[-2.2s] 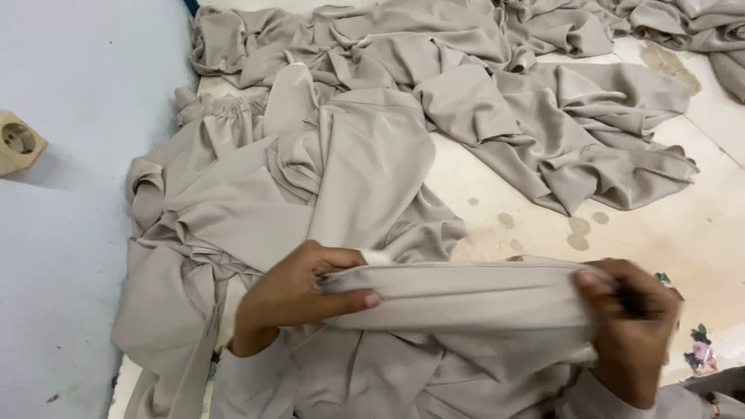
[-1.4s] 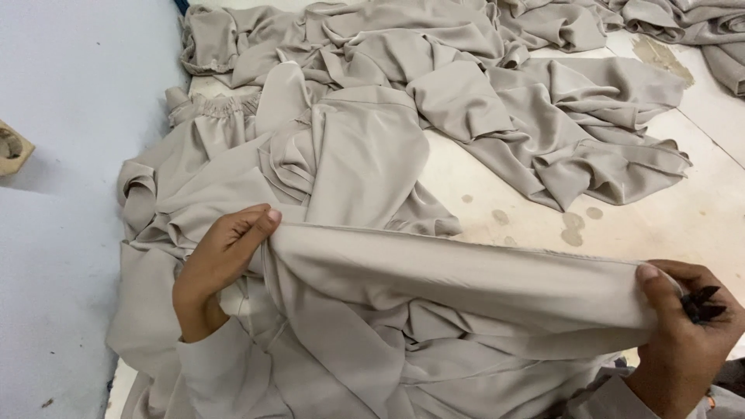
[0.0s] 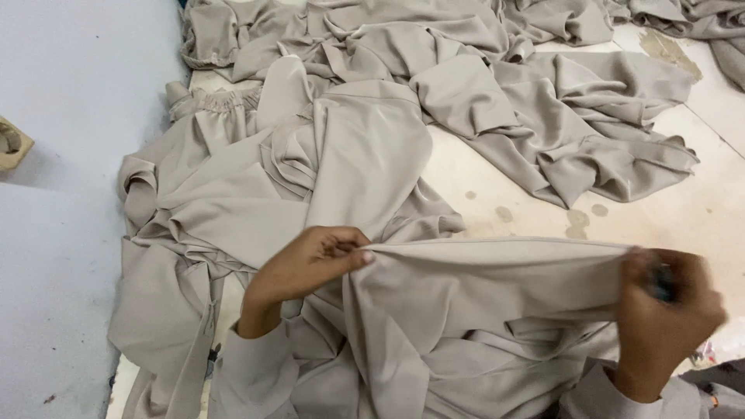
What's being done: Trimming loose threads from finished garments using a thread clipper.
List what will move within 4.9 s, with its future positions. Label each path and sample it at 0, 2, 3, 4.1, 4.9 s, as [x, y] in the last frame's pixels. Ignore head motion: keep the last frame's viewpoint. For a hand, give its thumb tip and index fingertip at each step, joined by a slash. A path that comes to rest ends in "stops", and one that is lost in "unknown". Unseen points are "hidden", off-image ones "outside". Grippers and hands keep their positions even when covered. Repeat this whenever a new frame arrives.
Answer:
beige garment with elastic waistband: [431, 291] [457, 304] [451, 287] [448, 303] [336, 302]
black and teal thread clipper: [661, 280] [732, 275] [690, 282] [661, 280] [668, 287]
left hand: [373, 256]/[371, 264] [390, 269]/[396, 259] [395, 255]/[392, 262] [418, 408]/[398, 387] outside
right hand: [640, 256]/[645, 256] [640, 250]/[659, 232] [628, 255]/[635, 267] [620, 241]/[624, 255] [601, 245]/[608, 242]

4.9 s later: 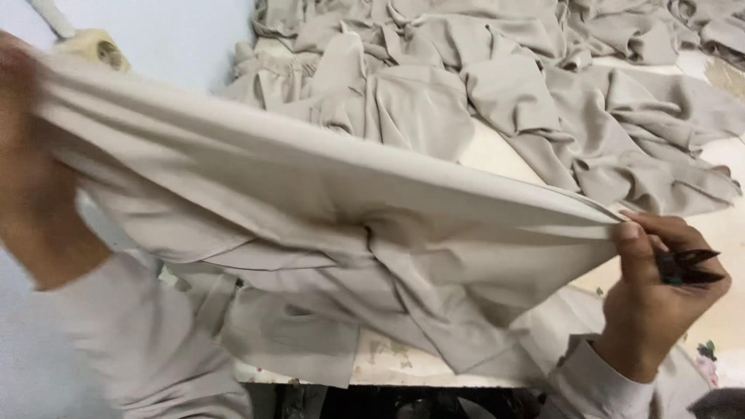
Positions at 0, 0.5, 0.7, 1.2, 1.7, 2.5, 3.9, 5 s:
beige garment with elastic waistband: [372, 221] [461, 260] [459, 258] [436, 270] [438, 261] [451, 304] [444, 264] [425, 260]
black and teal thread clipper: [681, 268] [529, 284] [492, 288] [590, 262] [453, 305] [487, 197] [517, 183] [475, 165]
left hand: [60, 70]/[54, 69] [465, 271]/[464, 271] [459, 287]/[461, 282] [340, 279]/[330, 296] [371, 269]/[367, 240] [418, 334]/[432, 327] [443, 205]/[441, 190] [439, 191]/[436, 181]
right hand: [623, 223]/[630, 222] [495, 275]/[493, 239] [446, 297]/[442, 270] [544, 248]/[550, 249] [447, 318]/[441, 288] [474, 208]/[481, 190] [481, 197]/[470, 173] [460, 173]/[463, 160]

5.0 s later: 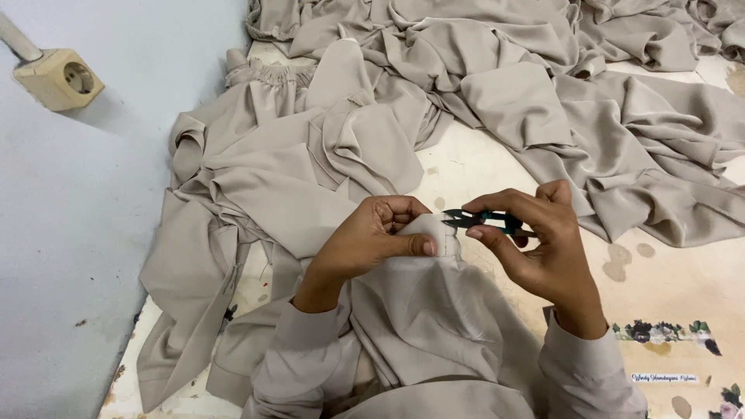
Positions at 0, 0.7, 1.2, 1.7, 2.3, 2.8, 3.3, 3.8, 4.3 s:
beige garment with elastic waistband: [425, 326] [421, 323] [421, 322] [423, 329] [458, 332] [466, 320] [439, 325] [434, 326] [440, 334]
black and teal thread clipper: [483, 221] [470, 236] [473, 224] [490, 216] [536, 226] [628, 215] [512, 224] [482, 238] [501, 224]
left hand: [441, 246]/[438, 229] [432, 235]/[427, 221] [431, 232]/[428, 218] [444, 251]/[443, 229] [456, 285]/[432, 274] [427, 250]/[403, 231] [435, 227]/[416, 208] [440, 232]/[424, 209] [443, 247]/[429, 225]
right hand: [466, 230]/[469, 215] [456, 242]/[460, 233] [460, 227]/[464, 221] [456, 244]/[462, 185] [496, 232]/[493, 182] [582, 215]/[588, 209] [510, 235]/[510, 208] [470, 235]/[475, 228] [484, 221]/[491, 211]

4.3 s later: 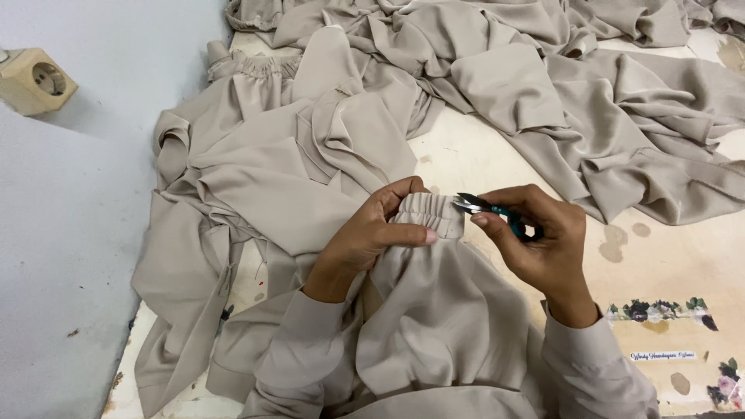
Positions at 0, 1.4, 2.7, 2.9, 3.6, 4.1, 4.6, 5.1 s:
beige garment with elastic waistband: [436, 326] [448, 324] [465, 324] [464, 327] [461, 326] [461, 328] [456, 327] [445, 332]
black and teal thread clipper: [495, 212] [463, 258] [513, 232] [512, 235] [534, 245] [602, 238] [694, 263] [640, 270]
left hand: [436, 237]/[422, 215] [455, 191]/[444, 216] [480, 220]/[471, 187] [476, 223]/[472, 188] [462, 216]/[461, 186] [451, 204]/[440, 171] [423, 188]/[427, 182] [429, 216]/[410, 148]
right hand: [477, 209]/[484, 199] [467, 240]/[469, 240] [495, 232]/[505, 218] [494, 234]/[502, 220] [502, 241]/[523, 220] [569, 223]/[572, 232] [661, 222]/[667, 231] [607, 233]/[616, 235]

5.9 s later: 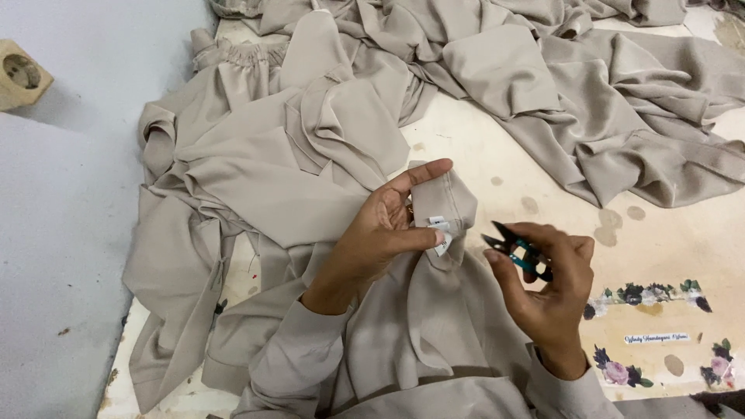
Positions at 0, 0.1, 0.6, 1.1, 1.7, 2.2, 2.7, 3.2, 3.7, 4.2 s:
beige garment with elastic waistband: [436, 332] [436, 332] [444, 327] [439, 331] [421, 335] [432, 329] [427, 317] [430, 321] [430, 329] [435, 336]
black and teal thread clipper: [518, 251] [505, 252] [495, 242] [482, 279] [506, 250] [487, 244] [487, 244] [502, 246] [488, 245] [539, 229]
left hand: [448, 236]/[453, 166] [450, 237]/[456, 169] [460, 240]/[469, 172] [457, 250]/[475, 179] [448, 240]/[462, 168] [457, 235]/[463, 166] [460, 231]/[462, 161] [454, 231]/[461, 159] [457, 239]/[466, 165] [452, 264]/[473, 207]
right hand: [484, 252]/[511, 229] [477, 251]/[497, 235] [484, 235]/[497, 228] [493, 250]/[478, 241] [477, 246]/[501, 231] [472, 244]/[485, 233] [471, 242]/[481, 233] [486, 242]/[497, 225] [478, 245]/[480, 233] [532, 250]/[537, 188]

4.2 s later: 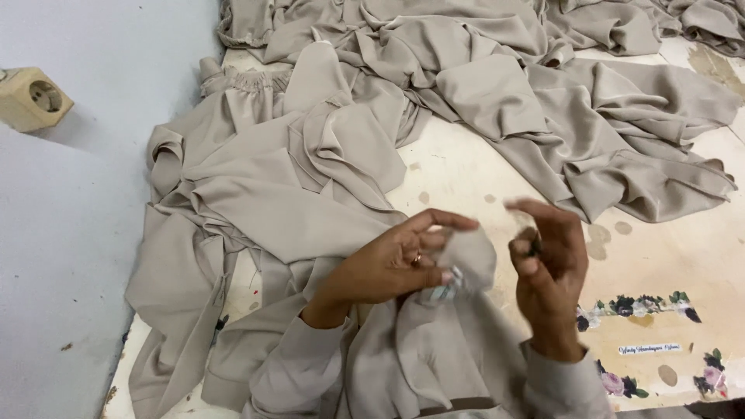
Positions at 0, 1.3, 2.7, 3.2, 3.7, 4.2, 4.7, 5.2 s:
beige garment with elastic waistband: [436, 349] [457, 301] [435, 293] [434, 303] [425, 303] [423, 297] [449, 319] [428, 302]
black and teal thread clipper: [531, 246] [552, 200] [468, 210] [454, 252] [473, 261] [504, 243] [521, 213] [470, 209]
left hand: [451, 279]/[469, 225] [418, 216]/[401, 174] [420, 225]/[408, 199] [424, 236]/[418, 193] [423, 237]/[425, 186] [418, 225]/[423, 184] [455, 263]/[487, 241] [404, 221]/[432, 170]
right hand: [525, 265]/[527, 208] [513, 232]/[512, 187] [456, 216]/[456, 200] [471, 226]/[443, 208] [467, 238]/[446, 246] [505, 233]/[471, 228] [502, 211]/[485, 203] [442, 209]/[458, 210]

